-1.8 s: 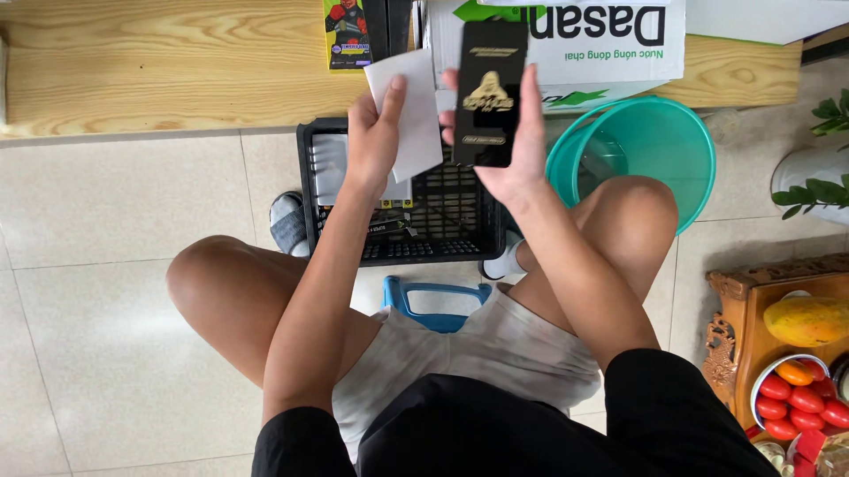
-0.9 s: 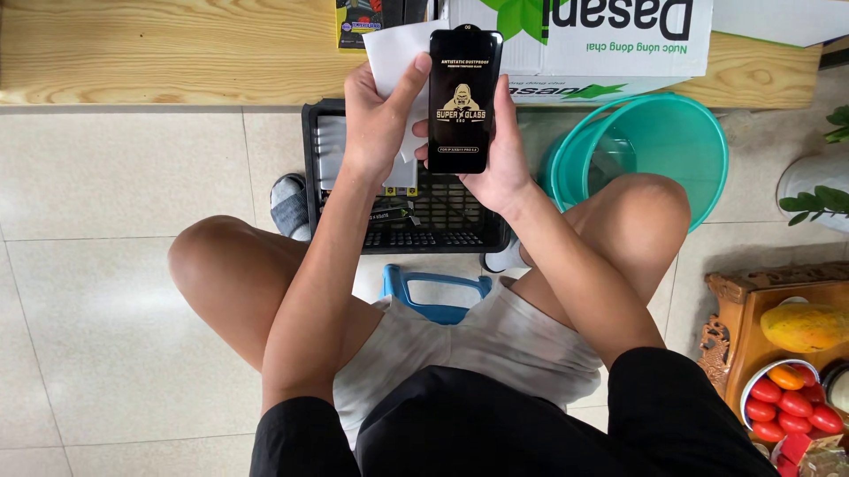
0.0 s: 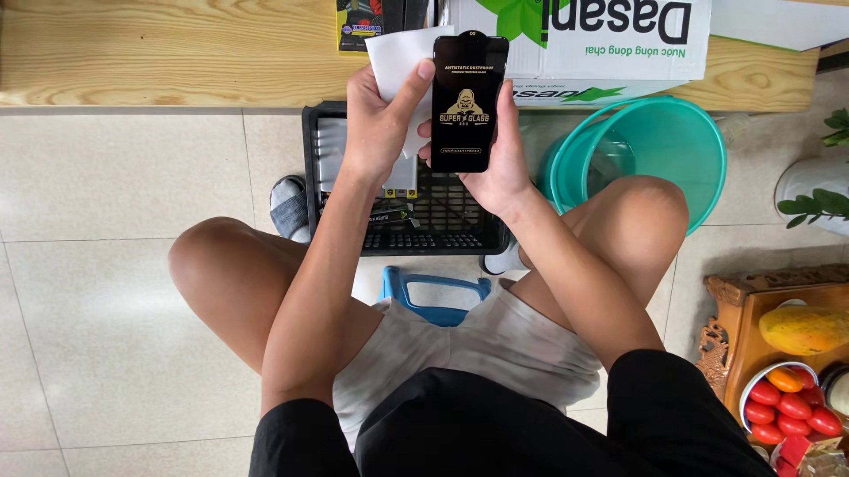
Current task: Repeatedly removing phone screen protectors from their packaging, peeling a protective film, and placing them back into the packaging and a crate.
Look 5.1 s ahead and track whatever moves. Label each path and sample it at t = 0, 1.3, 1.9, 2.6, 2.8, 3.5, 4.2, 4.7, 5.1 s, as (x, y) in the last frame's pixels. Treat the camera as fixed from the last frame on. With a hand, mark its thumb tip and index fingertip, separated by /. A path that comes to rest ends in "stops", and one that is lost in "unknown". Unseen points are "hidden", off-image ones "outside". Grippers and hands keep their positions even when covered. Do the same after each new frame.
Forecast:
black glass screen protector: (466, 103) (464, 104) (459, 83) (448, 90) stops
white protector sleeve: (406, 95) (407, 95) (438, 122) (411, 111) (413, 113) (414, 114) (413, 115) (414, 115) (406, 97)
right hand: (509, 83)/(438, 85) (503, 83)/(435, 90) (448, 110)/(487, 61) (485, 97)/(479, 69) (486, 96)/(480, 71) stops

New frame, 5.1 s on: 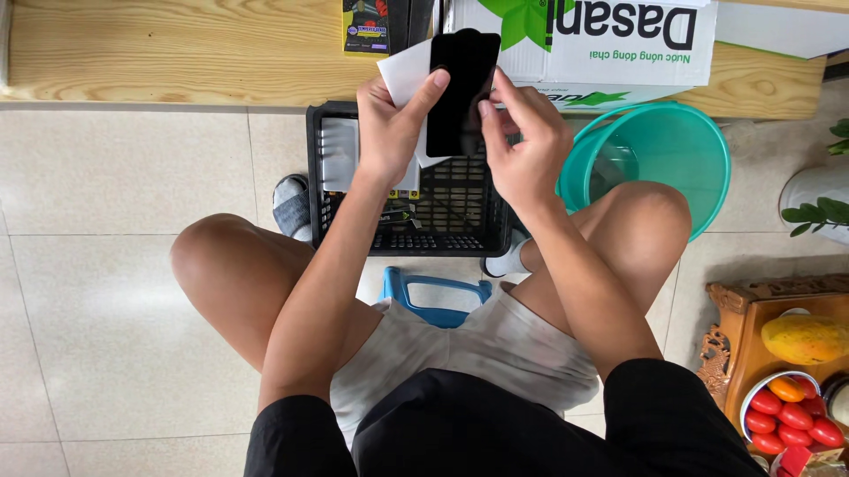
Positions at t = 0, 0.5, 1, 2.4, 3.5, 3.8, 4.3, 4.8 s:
black glass screen protector: (459, 93) (503, 69) (574, 57) (510, 107) hidden hidden hidden hidden
white protector sleeve: (413, 98) (447, 120) (479, 152) (482, 164) (395, 131) (401, 164) (399, 154) (391, 151)
left hand: (444, 77)/(441, 88) (459, 90)/(454, 105) (496, 140)/(495, 135) (498, 150)/(504, 155) (374, 60)/(368, 45) (465, 127)/(469, 113) (508, 184)/(509, 165) (494, 174)/(503, 162)
right hand: (491, 101)/(491, 77) (477, 107)/(524, 41) (616, 66)/(554, 29) (620, 56)/(544, 22) (427, 129)/(428, 141) (418, 156)/(418, 159) (411, 156)/(422, 162) (338, 166)/(352, 170)

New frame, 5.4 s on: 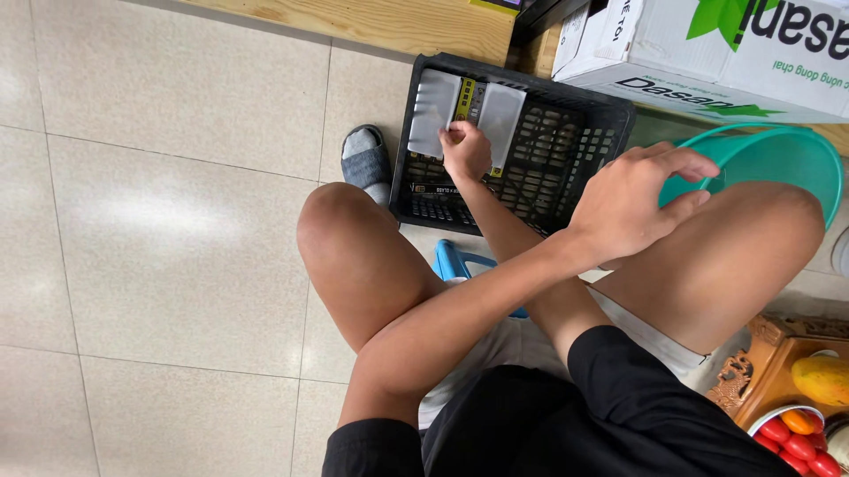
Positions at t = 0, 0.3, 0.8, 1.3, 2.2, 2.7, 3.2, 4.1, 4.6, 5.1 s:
black glass screen protector: hidden hidden hidden hidden hidden hidden hidden (749, 117) (803, 113) (845, 85)
white protector sleeve: (435, 114) (436, 115) (440, 113) (444, 112) (462, 112) (673, 91) (656, 92) (659, 172) (678, 196) (644, 125)
left hand: (702, 194)/(715, 176) (703, 196)/(712, 178) (700, 197)/(711, 178) (692, 205)/(702, 185) (700, 190)/(712, 165) (705, 61)/outside (711, 35)/(697, 43) (709, 167)/(684, 163) (728, 181)/(722, 171) (676, 90)/(660, 112)
right hand: (439, 128)/(447, 127) (442, 120)/(448, 128) (438, 125)/(454, 143) (447, 125)/(455, 126) (479, 118)/(484, 121) (719, 105)/(724, 108) (642, 186)/(689, 115) (789, 99)/(770, 105) outside/(838, 76) outside/(843, 37)

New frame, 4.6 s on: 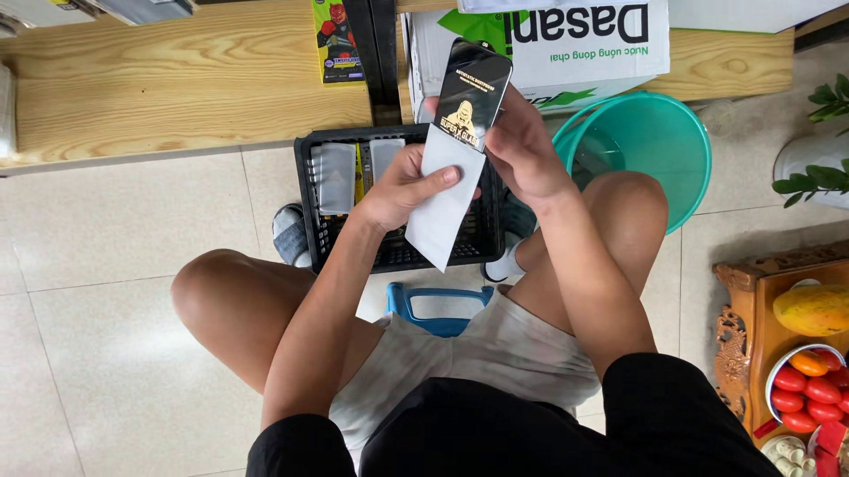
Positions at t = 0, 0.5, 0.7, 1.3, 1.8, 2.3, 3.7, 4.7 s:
black glass screen protector: (464, 111) (502, 79) (445, 116) (429, 121) (430, 121) (431, 122) (409, 102) (413, 104)
white protector sleeve: (444, 196) (425, 147) (394, 127) (379, 121) (376, 120) (376, 121) (386, 135) (378, 132)
left hand: (457, 174)/(471, 165) (419, 117)/(433, 133) (394, 90)/(403, 120) (391, 89)/(398, 119) (390, 90)/(395, 121) (390, 95)/(389, 128) (385, 91)/(379, 123) (386, 91)/(371, 128)
right hand: (490, 135)/(460, 82) (545, 75)/(485, 49) (484, 100)/(421, 102) (464, 109)/(403, 123) (468, 110)/(403, 123) (470, 112)/(406, 122) (448, 119)/(441, 87) (444, 128)/(443, 97)

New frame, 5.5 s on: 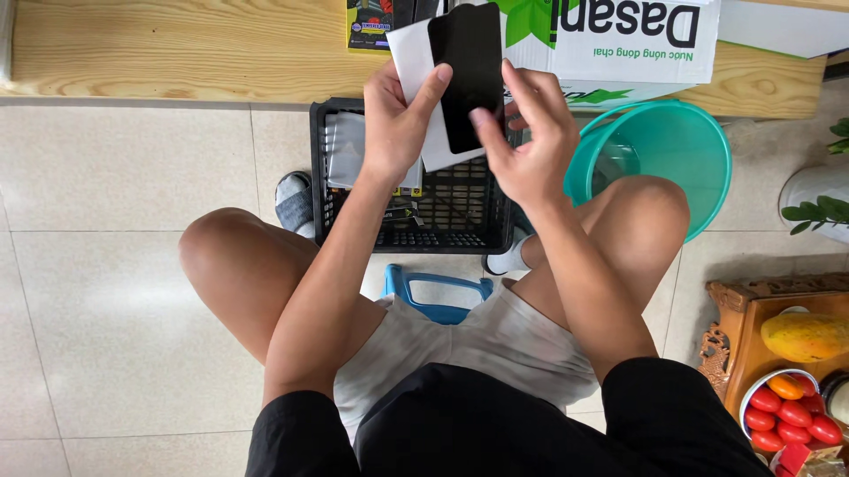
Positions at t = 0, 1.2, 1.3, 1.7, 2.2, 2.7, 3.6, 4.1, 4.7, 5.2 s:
black glass screen protector: (470, 78) (572, 66) (559, 67) (541, 68) (512, 93) hidden hidden hidden hidden hidden
white protector sleeve: (427, 98) (486, 150) (489, 162) (491, 159) (482, 155) (467, 127) (431, 100) (385, 158) (402, 148) (400, 136)
left hand: (447, 69)/(428, 99) (504, 137)/(471, 158) (508, 149)/(488, 167) (504, 140)/(503, 150) (500, 132)/(499, 144) (478, 100)/(483, 111) (437, 64)/(436, 40) (441, 97)/(433, 82) (524, 196)/(523, 190) (520, 194)/(520, 186)
right hand: (488, 104)/(501, 69) (615, 69)/(552, 42) (600, 72)/(533, 53) (597, 74)/(539, 34) (605, 65)/(518, 68) (527, 82)/(503, 75) (457, 120)/(473, 137) (393, 152)/(394, 160) (415, 157)/(423, 159) (350, 165)/(360, 166)

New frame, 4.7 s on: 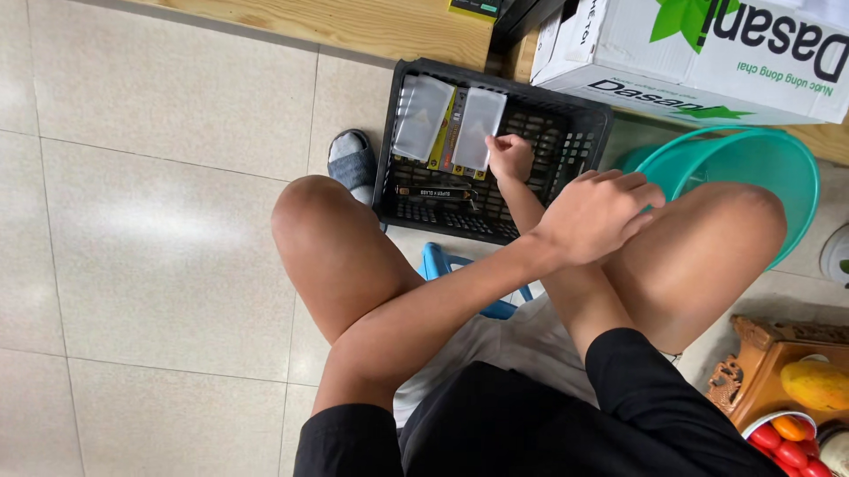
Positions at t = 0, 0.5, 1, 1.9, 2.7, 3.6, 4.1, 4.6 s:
black glass screen protector: hidden hidden hidden hidden (680, 81) (838, 83) (679, 95) (658, 95)
white protector sleeve: (422, 118) (422, 120) (434, 125) (578, 84) (614, 143) (628, 192) (605, 82) (595, 74)
left hand: (650, 214)/(651, 207) (649, 211)/(651, 203) (649, 185)/(658, 171) (607, 32)/(589, 62) (654, 119)/(636, 121) (671, 178)/(661, 170) (649, 48)/(642, 88) (647, 50)/(618, 88)
right hand: (487, 139)/(495, 144) (426, 137)/(434, 139) (445, 134)/(449, 136) (564, 183)/(617, 115) (747, 89)/(721, 71) outside/(798, 44) (746, 101)/(654, 66) (708, 103)/(607, 90)

